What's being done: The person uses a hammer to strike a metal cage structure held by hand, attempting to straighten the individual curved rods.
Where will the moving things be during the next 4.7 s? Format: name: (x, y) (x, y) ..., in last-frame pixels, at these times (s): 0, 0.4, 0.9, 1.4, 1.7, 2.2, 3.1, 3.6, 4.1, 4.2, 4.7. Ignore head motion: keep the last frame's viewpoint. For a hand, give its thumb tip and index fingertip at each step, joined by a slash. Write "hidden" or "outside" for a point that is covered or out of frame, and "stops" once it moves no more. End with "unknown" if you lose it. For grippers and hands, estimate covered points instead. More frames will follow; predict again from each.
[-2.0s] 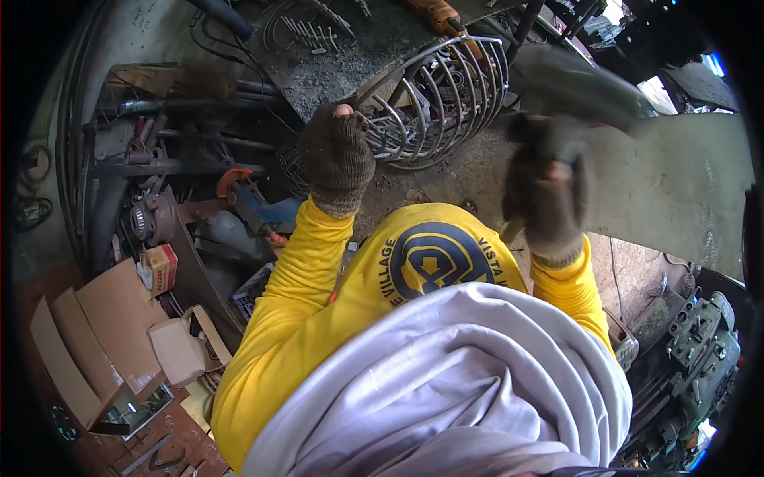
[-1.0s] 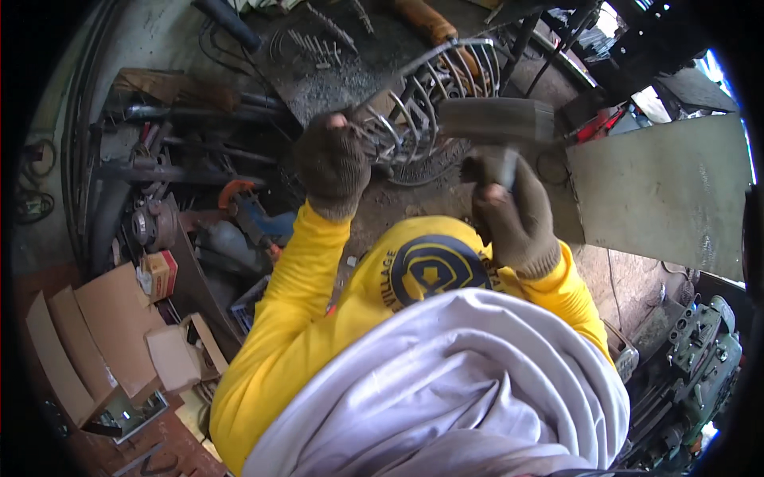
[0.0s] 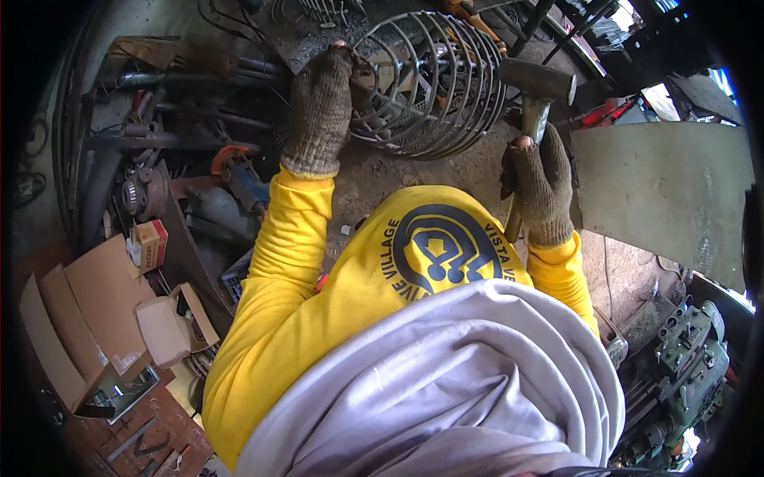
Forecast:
steel sledge hammer: (535, 101) (524, 105) (513, 103) (515, 99) (526, 96) (486, 105) (551, 93) (496, 106) (472, 109) (548, 122) (463, 104)
curved metal rod cage: (425, 83) (421, 89) (419, 98) (427, 105) (429, 82) (425, 88) (425, 90) (424, 86) (413, 79) (408, 78) (409, 87)
left hand: (343, 58)/(349, 58) (343, 59)/(356, 64) (349, 69)/(361, 64) (365, 55)/(382, 58) (373, 77)/(372, 84) (365, 87)/(366, 94) (357, 92)/(355, 94) (351, 93)/(349, 98) (346, 80)/(339, 84) (338, 79)/(333, 85) (344, 78)/(344, 89)
right hand: (522, 137)/(513, 121) (514, 138)/(506, 124) (505, 134)/(499, 133) (510, 125)/(499, 122) (513, 132)/(505, 114) (468, 155)/(478, 125) (524, 154)/(514, 116) (481, 159)/(478, 127) (471, 167)/(481, 127) (484, 154)/(486, 116) (454, 158)/(461, 131)

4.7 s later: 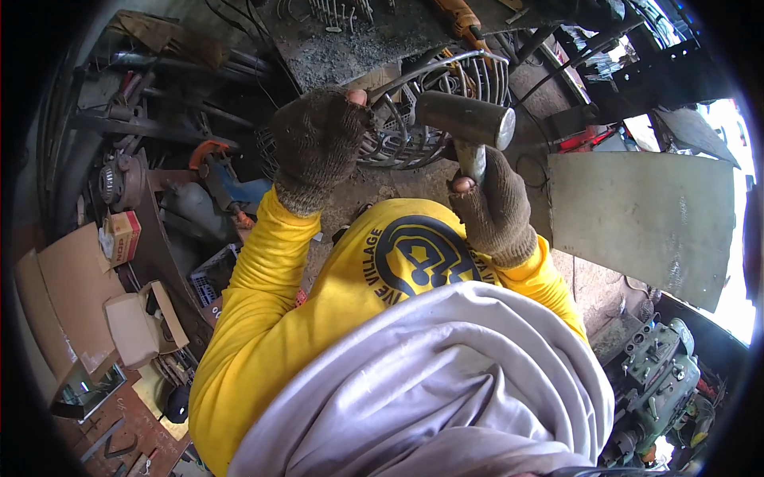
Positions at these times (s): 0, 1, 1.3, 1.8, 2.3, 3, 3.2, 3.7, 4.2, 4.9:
steel sledge hammer: (468, 131) (558, 129) (490, 125) (522, 139) (492, 137) (521, 132) (518, 129) (505, 128) (482, 125) (465, 119)
curved metal rod cage: (424, 110) (426, 123) (410, 104) (424, 121) (417, 114) (423, 134) (423, 131) (416, 124) (411, 116) (407, 107)
left hand: (362, 91)/(357, 101) (378, 94)/(369, 91) (363, 97)/(356, 109) (378, 112)/(362, 119) (378, 116)/(365, 118) (368, 119)/(367, 96) (377, 108)/(369, 98) (349, 98)/(345, 111) (349, 105)/(339, 117) (343, 95)/(337, 99)
right hand: (455, 182)/(462, 156) (529, 175)/(519, 146) (475, 191)/(481, 162) (489, 185)/(493, 154) (478, 193)/(500, 152) (507, 164)/(499, 153) (505, 162)/(496, 149) (491, 167)/(484, 154) (478, 176)/(480, 151) (451, 166)/(464, 140)

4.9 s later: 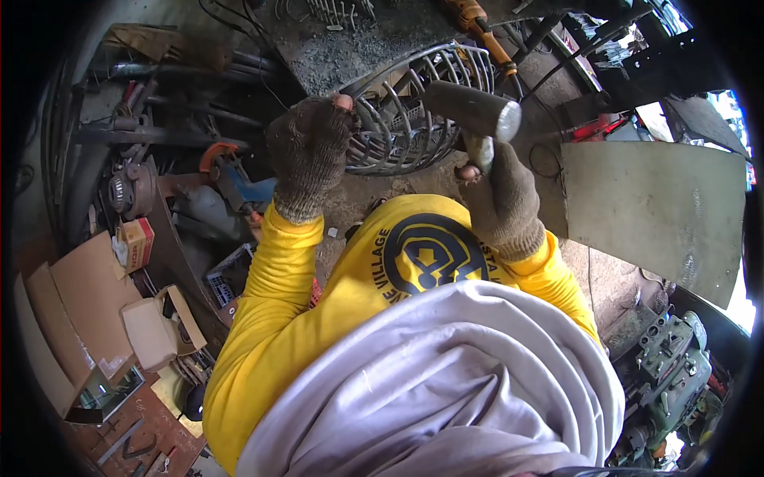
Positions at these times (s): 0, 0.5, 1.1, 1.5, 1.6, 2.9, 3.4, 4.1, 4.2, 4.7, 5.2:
steel sledge hammer: (474, 122) (486, 126) (480, 120) (478, 122) (473, 123) (691, 214) (478, 134) (463, 132) (463, 129) (511, 137) (466, 125)
curved metal rod cage: (413, 111) (396, 89) (416, 111) (415, 113) (413, 111) (419, 108) (417, 108) (414, 105) (413, 103) (402, 104) (415, 96)
left hand: (346, 102)/(340, 107) (335, 90)/(331, 106) (346, 104)/(339, 110) (350, 103)/(340, 109) (345, 100)/(340, 113) (353, 103)/(342, 111) (343, 91)/(336, 111) (350, 101)/(341, 112) (352, 102)/(342, 111) (351, 100)/(339, 115) (341, 88)/(335, 103)
right hand: (461, 171)/(474, 144) (477, 173)/(482, 145) (469, 172)/(477, 147) (465, 176)/(475, 146) (461, 178)/(471, 147) (576, 196)/(574, 139) (458, 178)/(473, 149) (449, 179)/(467, 145) (452, 177)/(468, 143) (475, 161)/(482, 129) (451, 171)/(467, 143)

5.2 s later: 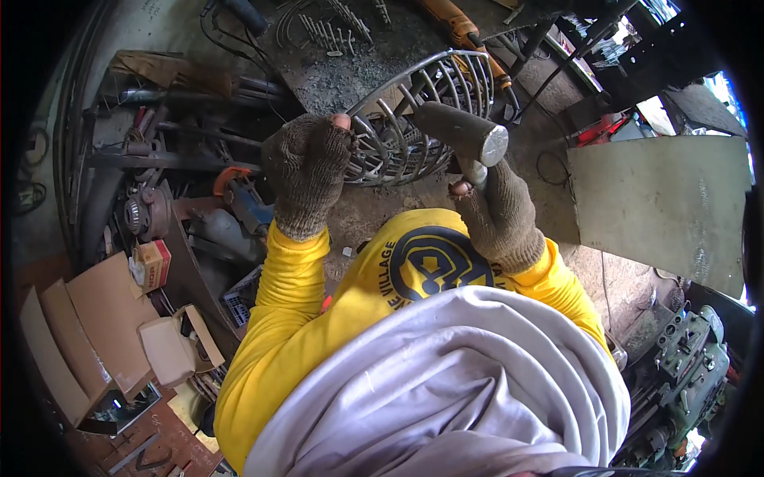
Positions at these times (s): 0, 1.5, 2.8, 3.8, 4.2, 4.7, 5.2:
steel sledge hammer: (464, 143) (538, 122) (545, 144) (493, 165) (518, 161) (465, 170) (441, 176)
curved metal rod cage: (413, 119) (418, 128) (452, 112) (441, 139) (432, 137) (439, 131) (429, 131)
left hand: (343, 116)/(339, 130) (311, 105)/(327, 113) (380, 127)/(367, 113) (393, 143)/(385, 140) (390, 136)/(380, 131) (377, 133)/(375, 130) (359, 131)/(361, 141)
right hand: (452, 188)/(466, 160) (518, 150)/(510, 142) (525, 161)/(528, 133) (481, 186)/(482, 143) (500, 193)/(496, 150) (457, 204)/(464, 173) (442, 207)/(452, 172)

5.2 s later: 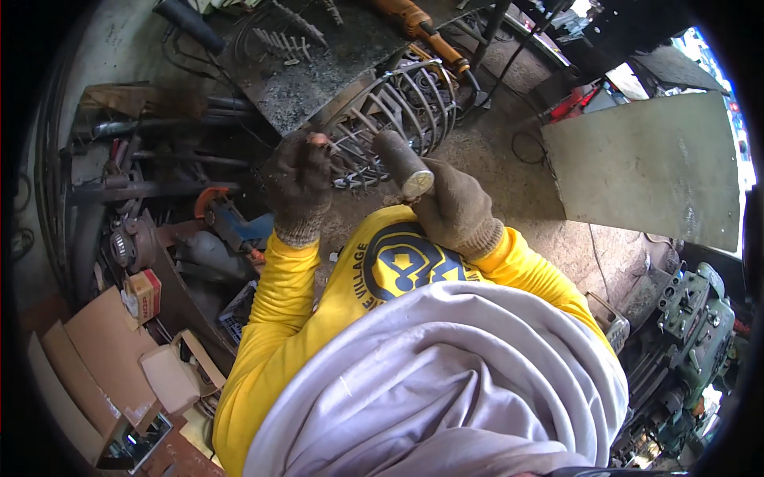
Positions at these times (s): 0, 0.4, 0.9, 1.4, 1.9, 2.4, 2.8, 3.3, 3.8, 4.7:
steel sledge hammer: (406, 167) (420, 151) (447, 140) (448, 144) (459, 128) (463, 134) (584, 197) (499, 115) (507, 128) (453, 134)
curved metal rod cage: (388, 124) (393, 124) (388, 119) (378, 118) (382, 124) (382, 122) (379, 118) (378, 115) (419, 115) (341, 98)
left hand: (317, 134)/(323, 143) (342, 130)/(337, 131) (344, 122)/(335, 122) (334, 119)/(328, 117) (310, 124)/(313, 123) (329, 125)/(325, 127) (324, 123)/(318, 122) (307, 121)/(307, 125) (398, 174)/(370, 143) (315, 116)/(304, 96)
right hand: (411, 198)/(416, 161) (419, 189)/(426, 153) (437, 169)/(437, 131) (432, 170)/(430, 132) (448, 158)/(446, 131) (441, 162)/(443, 124) (439, 184)/(434, 138) (474, 145)/(473, 117) (508, 110)/(491, 114) (436, 166)/(447, 145)

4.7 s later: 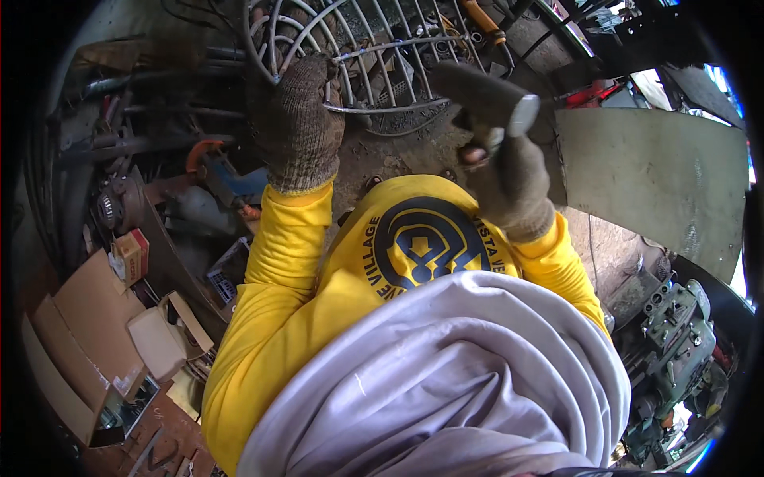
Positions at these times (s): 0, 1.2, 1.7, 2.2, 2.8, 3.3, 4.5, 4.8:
steel sledge hammer: (483, 110) (471, 85) (578, 76) (543, 87) (529, 103) (522, 111) (528, 109) (531, 94)
curved metal rod cage: (358, 54) (347, 35) (403, 44) (453, 91) (440, 106) (433, 112) (441, 140) (445, 134)
left hand: (324, 72)/(314, 49) (305, 65)/(293, 41) (327, 50)/(350, 44) (374, 91)/(370, 87) (357, 88)/(354, 82) (349, 88)/(345, 84) (394, 140)/(387, 130) (405, 153)/(398, 139)
right hand: (461, 143)/(474, 121) (452, 133)/(468, 109) (555, 92)/(553, 64) (546, 54)/(531, 51) (535, 67)/(514, 67) (527, 80)/(511, 72) (516, 85)/(508, 81) (524, 76)/(519, 70)

